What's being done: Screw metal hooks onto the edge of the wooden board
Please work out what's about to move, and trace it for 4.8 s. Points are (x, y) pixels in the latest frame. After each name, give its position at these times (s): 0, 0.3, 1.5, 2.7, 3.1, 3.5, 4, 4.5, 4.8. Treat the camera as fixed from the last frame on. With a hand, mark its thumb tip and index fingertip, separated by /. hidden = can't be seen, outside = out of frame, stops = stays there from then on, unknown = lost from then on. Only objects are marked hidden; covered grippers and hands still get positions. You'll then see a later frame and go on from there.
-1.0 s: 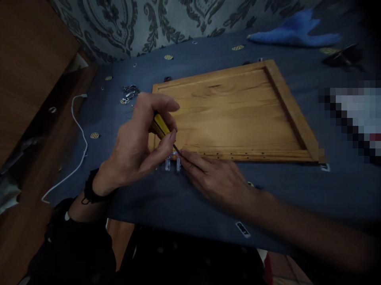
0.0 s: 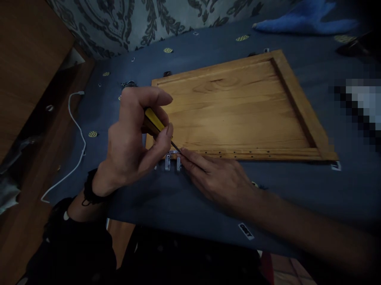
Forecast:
yellow and black screwdriver: (159, 127) (160, 127) (159, 134) (151, 132) (154, 129) (158, 124) (161, 125) (150, 117) (157, 121)
left hand: (170, 131)/(177, 99) (175, 134)/(179, 103) (179, 154)/(186, 107) (182, 122)/(160, 130) (185, 141)/(165, 129) (182, 140)/(173, 112) (175, 145)/(172, 97) (163, 133)/(169, 81) (171, 143)/(174, 88)

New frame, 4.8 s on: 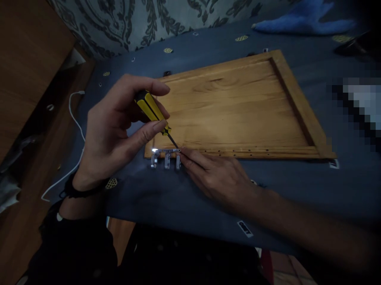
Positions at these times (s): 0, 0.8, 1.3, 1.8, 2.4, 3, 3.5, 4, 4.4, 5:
yellow and black screwdriver: (157, 118) (165, 121) (163, 121) (164, 125) (161, 126) (145, 119) (160, 128) stops
left hand: (171, 140)/(174, 85) (182, 129)/(183, 106) (172, 130)/(186, 94) (179, 133)/(183, 107) (177, 138)/(197, 87) (164, 127)/(164, 64) (178, 140)/(192, 96) (180, 141)/(186, 97) (178, 134)/(194, 85) (174, 136)/(193, 91)

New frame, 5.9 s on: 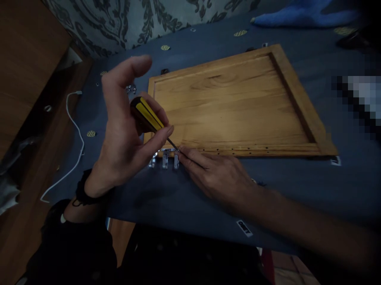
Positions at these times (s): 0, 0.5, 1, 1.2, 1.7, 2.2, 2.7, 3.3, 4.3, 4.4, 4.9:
yellow and black screwdriver: (155, 123) (158, 123) (158, 120) (159, 120) (160, 120) (164, 121) (154, 113) (160, 117) (161, 120) stops
left hand: (183, 132)/(177, 78) (181, 141)/(173, 100) (183, 139)/(174, 85) (180, 135)/(175, 92) (176, 130)/(186, 88) (176, 132)/(188, 87) (171, 135)/(181, 68) (173, 129)/(182, 86) (183, 137)/(188, 89) (180, 134)/(186, 90) (184, 135)/(180, 93)

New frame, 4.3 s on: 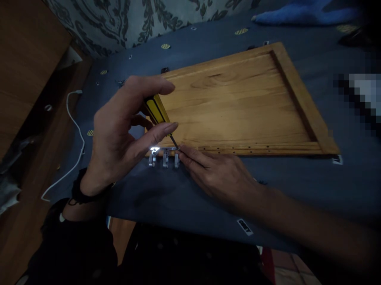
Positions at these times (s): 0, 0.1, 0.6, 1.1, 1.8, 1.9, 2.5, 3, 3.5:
yellow and black screwdriver: (162, 118) (161, 118) (161, 119) (161, 117) (154, 109) (156, 111) (165, 117) stops
left hand: (184, 135)/(189, 86) (180, 132)/(187, 87) (185, 133)/(181, 90) (184, 131)/(181, 85) (180, 124)/(172, 72) (181, 123)/(181, 73) (179, 125)/(186, 84) (179, 124)/(183, 77) (178, 125)/(187, 86)

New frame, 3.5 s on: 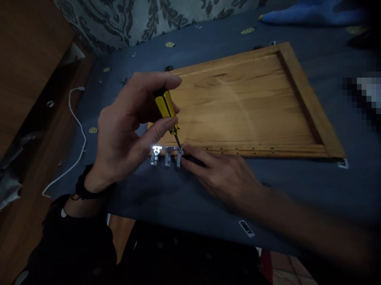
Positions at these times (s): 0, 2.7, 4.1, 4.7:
yellow and black screwdriver: (169, 113) (162, 126) (163, 114) (167, 115)
left hand: (183, 124)/(195, 83) (163, 129)/(155, 90) (182, 127)/(191, 78) (185, 126)/(198, 86)
right hand: (196, 162)/(180, 160) (189, 169)/(175, 159) (196, 162)/(180, 159) (194, 162)/(180, 158)

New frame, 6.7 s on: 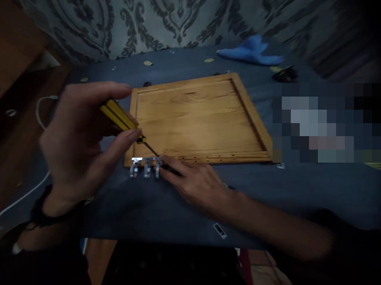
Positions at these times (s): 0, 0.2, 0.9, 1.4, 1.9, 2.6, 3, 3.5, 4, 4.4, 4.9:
yellow and black screwdriver: (130, 127) (131, 129) (139, 133) (139, 135) (141, 134) (138, 134) (139, 135) (128, 125) (136, 132) (137, 134) (138, 135)
left hand: (143, 146)/(117, 90) (154, 146)/(157, 95) (153, 142)/(159, 104) (154, 142)/(161, 105) (160, 153)/(162, 109) (153, 141)/(158, 108) (150, 144)/(160, 107) (138, 126)/(137, 92) (151, 140)/(160, 104) (151, 144)/(164, 109) (155, 145)/(159, 107)

